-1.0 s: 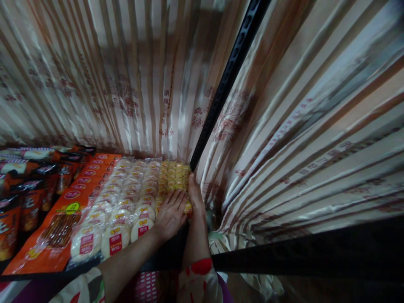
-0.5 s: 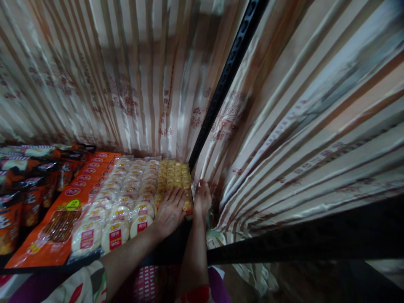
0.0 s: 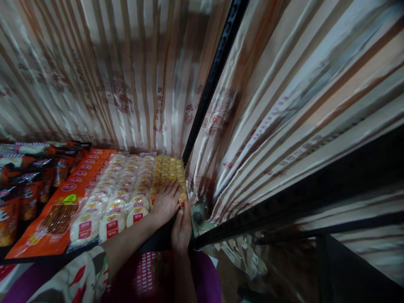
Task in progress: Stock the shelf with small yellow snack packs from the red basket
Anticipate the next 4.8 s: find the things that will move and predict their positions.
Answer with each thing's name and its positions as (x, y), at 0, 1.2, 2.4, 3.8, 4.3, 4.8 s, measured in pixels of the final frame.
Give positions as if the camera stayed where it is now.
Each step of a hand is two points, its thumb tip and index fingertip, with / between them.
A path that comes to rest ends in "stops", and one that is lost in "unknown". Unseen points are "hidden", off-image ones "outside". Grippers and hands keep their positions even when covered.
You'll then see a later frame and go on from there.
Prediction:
left hand: (180, 201)/(182, 188) (179, 226)/(185, 212) (156, 210)/(157, 193) (170, 208)/(172, 195) (172, 204)/(178, 192) (171, 199)/(176, 195)

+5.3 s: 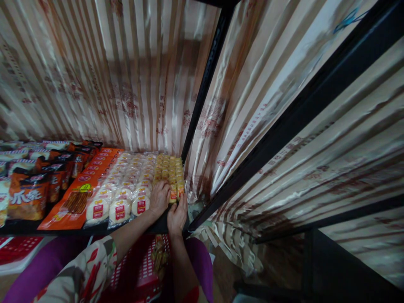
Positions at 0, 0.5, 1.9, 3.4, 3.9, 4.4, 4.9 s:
left hand: (169, 190)/(171, 190) (169, 187)/(169, 189) (158, 218)/(165, 207) (162, 204)/(167, 198) (164, 199)/(168, 194) stops

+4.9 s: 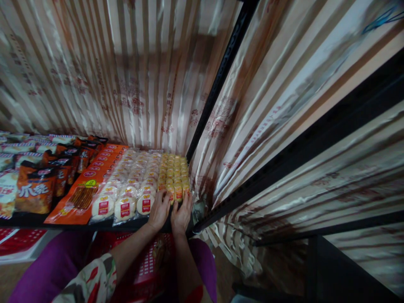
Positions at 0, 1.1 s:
left hand: (168, 201)/(171, 194) (168, 217)/(174, 211)

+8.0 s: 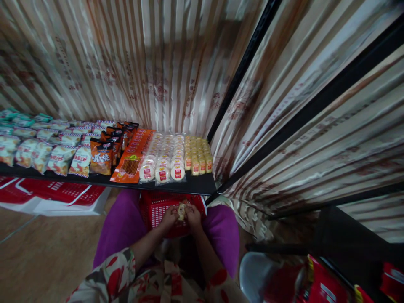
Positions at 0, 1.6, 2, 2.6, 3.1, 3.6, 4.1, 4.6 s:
small yellow snack pack: hidden (184, 209) (185, 206) (185, 208) (183, 210) (184, 208) (185, 203) (190, 195)

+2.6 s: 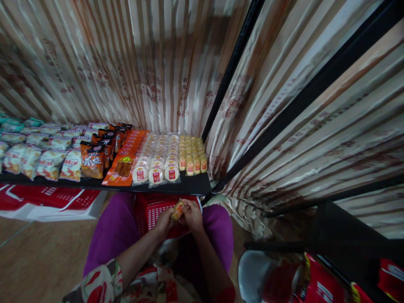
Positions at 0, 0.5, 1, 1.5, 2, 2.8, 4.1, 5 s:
small yellow snack pack: (179, 210) (177, 212) (177, 209) (179, 204) (183, 196) (185, 189) (186, 177) (185, 172)
left hand: (175, 211)/(179, 212) (175, 209)/(178, 211) (176, 205)/(178, 211) (183, 193)/(182, 205) (187, 194)/(183, 200) (184, 191)/(182, 190) (182, 183)/(185, 179) (183, 180)/(187, 175)
right hand: (184, 207)/(181, 201) (186, 212)/(178, 202) (180, 216)/(177, 206) (180, 211)/(180, 206) (184, 204)/(185, 203) (184, 196)/(187, 195) (188, 185)/(188, 180) (188, 183)/(189, 175)

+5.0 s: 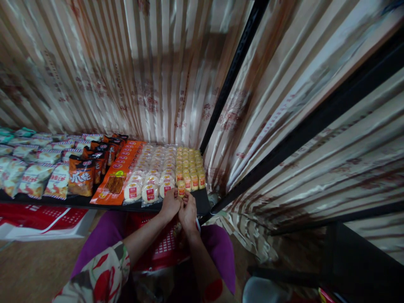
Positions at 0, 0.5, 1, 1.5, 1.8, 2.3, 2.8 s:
left hand: (178, 198)/(183, 193) (176, 196)/(181, 191) (177, 194)/(181, 188) (177, 192)/(179, 186) stops

